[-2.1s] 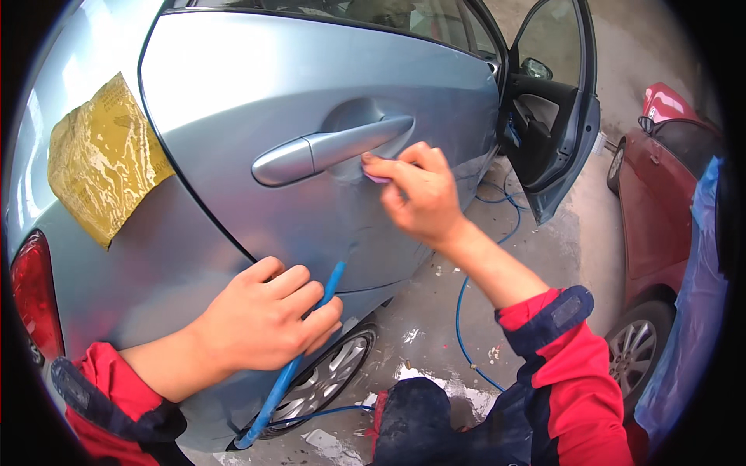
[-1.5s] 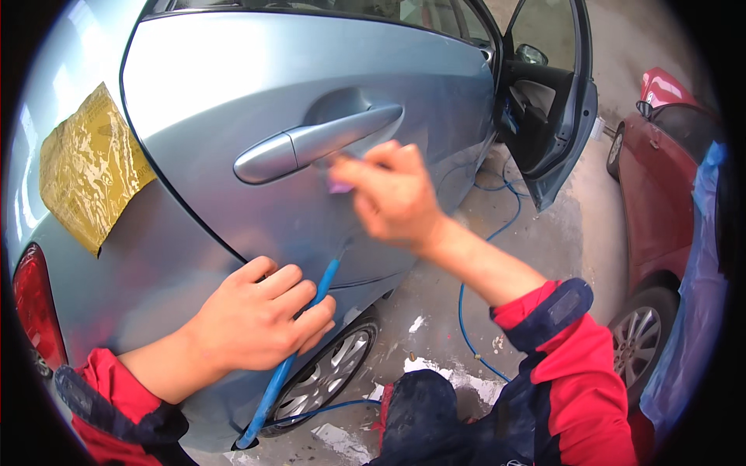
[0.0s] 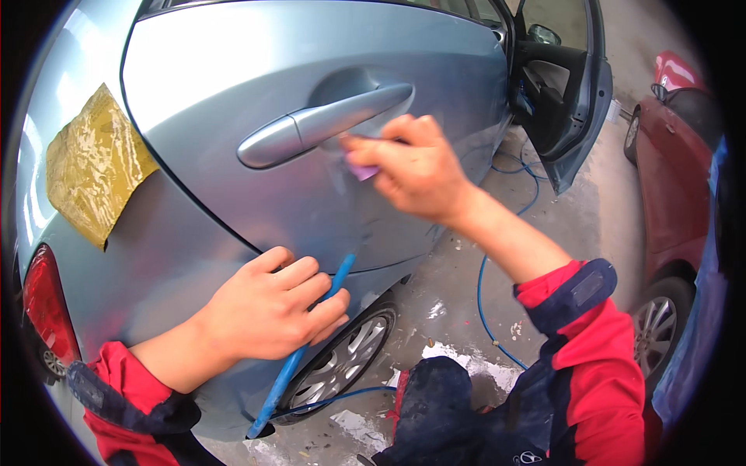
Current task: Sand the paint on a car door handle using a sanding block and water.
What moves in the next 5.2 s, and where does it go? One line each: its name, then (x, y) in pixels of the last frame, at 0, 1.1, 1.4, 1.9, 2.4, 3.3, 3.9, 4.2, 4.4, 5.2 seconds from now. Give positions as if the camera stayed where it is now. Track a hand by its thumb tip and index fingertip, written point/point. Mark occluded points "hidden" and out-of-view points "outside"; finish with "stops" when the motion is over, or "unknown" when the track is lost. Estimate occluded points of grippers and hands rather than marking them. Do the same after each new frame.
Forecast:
purple sanding pad: (364, 170) (382, 146) (377, 146) (373, 165) (350, 177) (475, 309) (482, 312) (403, 197) (392, 218) (370, 172)
blue water hose: (302, 346) (305, 339) (311, 343) (312, 339) (300, 332) (330, 355) (298, 285) (169, 159) (177, 178) (203, 136)
left hand: (327, 314)/(329, 298) (322, 312)/(333, 293) (328, 311)/(332, 295) (331, 309)/(331, 295) (321, 306)/(331, 288) (342, 314)/(349, 302) (363, 279)/(362, 244) (210, 147)/(238, 158) (215, 182)/(236, 172) (216, 145)/(259, 145)
right hand: (379, 167)/(360, 156) (391, 147)/(381, 139) (383, 156)/(371, 145) (384, 163)/(365, 153) (368, 177)/(350, 156) (469, 317)/(468, 300) (475, 301)/(465, 299) (392, 172)/(388, 181) (389, 186)/(385, 192) (336, 154)/(338, 168)

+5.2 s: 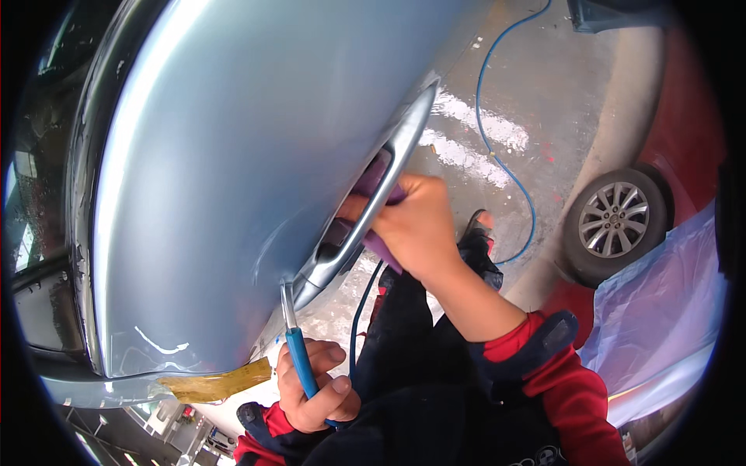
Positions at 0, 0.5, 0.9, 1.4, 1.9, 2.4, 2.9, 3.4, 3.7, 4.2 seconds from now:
purple sanding pad: (380, 216) (375, 228) (398, 211) (395, 232) (387, 199) (348, 186) (390, 167) (430, 152) (446, 143) (414, 172)
blue water hose: (307, 379) (299, 374) (287, 379) (304, 420) (310, 462) outside (254, 427) (315, 370) (336, 343) (318, 370)
left hand: (336, 391)/(347, 374) (334, 399)/(335, 371) (328, 377)/(323, 377) (325, 413)/(322, 404) (326, 452)/(319, 453) (306, 457)/(286, 446) (301, 444)/(278, 417) (297, 346)/(297, 326) (326, 327)/(340, 280) (290, 349)/(293, 321)
right hand: (336, 203)/(339, 198) (333, 236)/(342, 222) (369, 218)/(382, 217) (399, 251)/(426, 218) (387, 208)/(372, 162) (326, 201)/(307, 185) (374, 179)/(365, 162) (419, 155)/(405, 138) (443, 158)/(425, 144) (423, 149)/(394, 154)

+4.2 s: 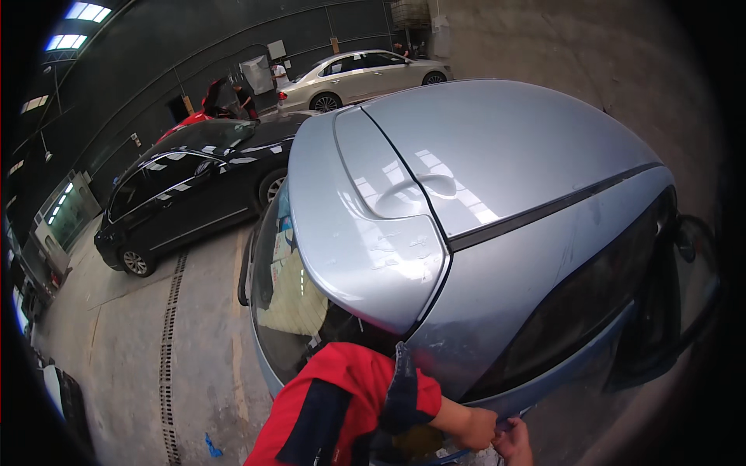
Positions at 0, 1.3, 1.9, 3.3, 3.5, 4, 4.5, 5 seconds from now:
purple sanding pad: (505, 424) (505, 424) (504, 425) (499, 407) (504, 403) (497, 410) (514, 405) (499, 415)
blue water hose: (457, 456) (448, 457) (448, 457) (476, 417) (483, 417) (483, 420) (488, 414) (496, 415)
left hand: (464, 442)/(468, 436) (460, 444)/(464, 440) (461, 443)/(464, 440) (483, 420)/(490, 415) (487, 421)/(493, 415) (485, 425)/(489, 417) (483, 424)/(484, 411) (488, 430)/(485, 414)
right hand: (513, 419)/(503, 416) (516, 418)/(504, 416) (516, 418)/(503, 416) (497, 413)/(498, 406) (501, 408)/(508, 403) (490, 417)/(500, 409) (498, 412)/(514, 409) (486, 426)/(502, 418)

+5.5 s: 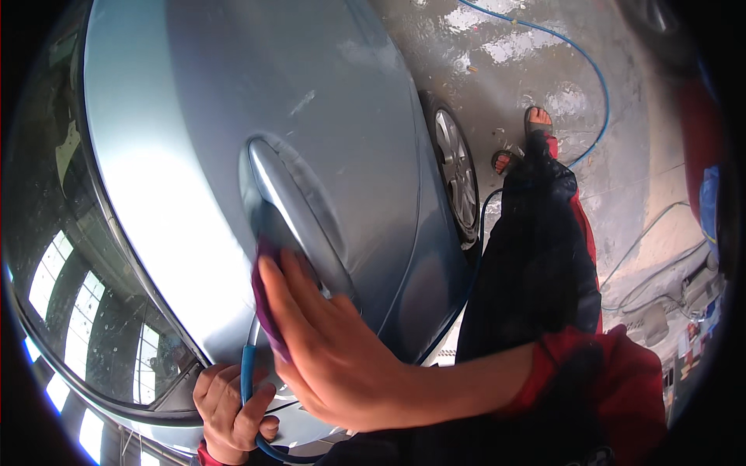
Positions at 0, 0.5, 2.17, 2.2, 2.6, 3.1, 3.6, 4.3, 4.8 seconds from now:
purple sanding pad: (266, 297) (274, 325) (310, 309) (302, 318) (317, 339) (326, 328) (319, 326) (323, 297) (322, 314)
blue water hose: (248, 398) (258, 410) (250, 401) (250, 401) (250, 399) (251, 398) (240, 395) (267, 414) (264, 411)
left hand: (280, 422)/(267, 384) (288, 422)/(276, 396) (283, 415)/(267, 386) (283, 415)/(266, 386) (285, 419)/(266, 387) (285, 417)/(268, 388) (268, 421)/(260, 381) (298, 430)/(277, 402) (300, 428)/(277, 402)
right hand: (279, 349)/(272, 255) (291, 370)/(284, 284) (361, 353)/(330, 294) (345, 366)/(308, 310) (361, 358)/(304, 303) (361, 357)/(324, 292) (333, 367)/(322, 290) (322, 345)/(340, 313) (319, 355)/(336, 294)

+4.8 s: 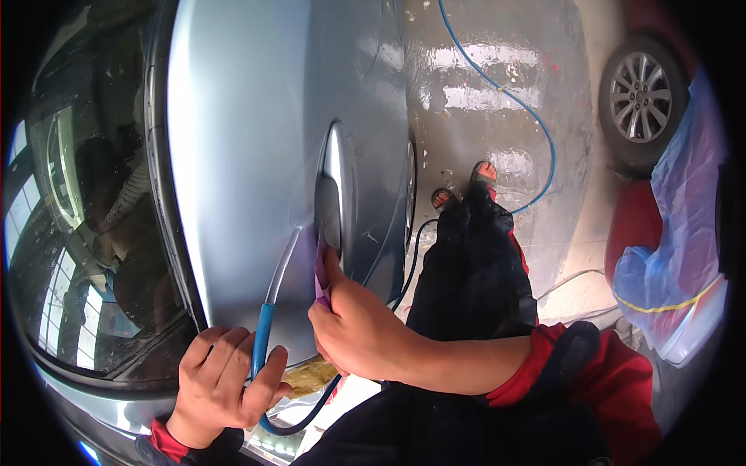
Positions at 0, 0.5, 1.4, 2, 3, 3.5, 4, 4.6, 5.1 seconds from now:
purple sanding pad: (321, 271) (323, 275) (313, 284) (325, 297) (315, 294) (310, 289) (315, 274) (319, 298) (312, 290)
blue water hose: (259, 363) (260, 361) (262, 355) (265, 348) (268, 348) (266, 350) (265, 342) (265, 354) (265, 351)
left hand: (297, 382)/(278, 351) (296, 380)/(282, 351) (298, 390)/(281, 356) (297, 380)/(285, 335) (300, 383)/(288, 337) (298, 380)/(281, 340) stops
right hand: (317, 308)/(331, 258) (320, 299)/(330, 241) (323, 327)/(335, 253) (328, 341)/(331, 258) (325, 329)/(332, 249) (320, 328)/(330, 246) (325, 314)/(332, 233) (324, 335)/(333, 249) (319, 328)/(331, 250)

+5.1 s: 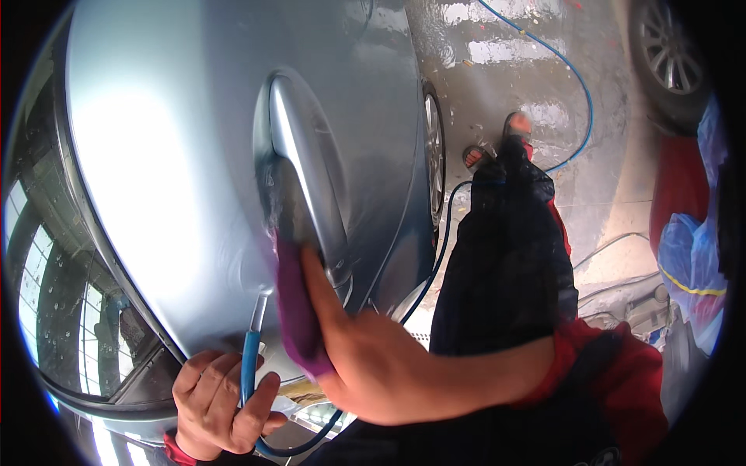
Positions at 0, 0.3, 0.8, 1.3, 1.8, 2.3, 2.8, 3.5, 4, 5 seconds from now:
purple sanding pad: (297, 309) (294, 325) (294, 325) (346, 391) (291, 381) (438, 314) (466, 203) (343, 152) (318, 165) (376, 22)
blue water hose: (247, 387) (245, 399) (238, 389) (231, 384) (225, 386) (222, 389) (229, 386) (223, 399) (242, 376) (339, 313)
left hand: (290, 416)/(267, 375) (289, 431)/(262, 387) (285, 422)/(260, 378) (281, 427)/(252, 376) (284, 435)/(246, 378) (274, 422)/(242, 371) (276, 402)/(236, 369) (229, 383)/(204, 374) (239, 358)/(213, 352) (293, 285)/(287, 256)
right hand: (312, 353)/(318, 253) (315, 367)/(315, 272) (323, 363)/(319, 269) (377, 409)/(335, 336) (319, 355)/(335, 338) (428, 319)/(420, 286) (476, 213)/(477, 206) (330, 174)/(353, 163) (313, 178)/(316, 185) (359, 46)/(353, 50)

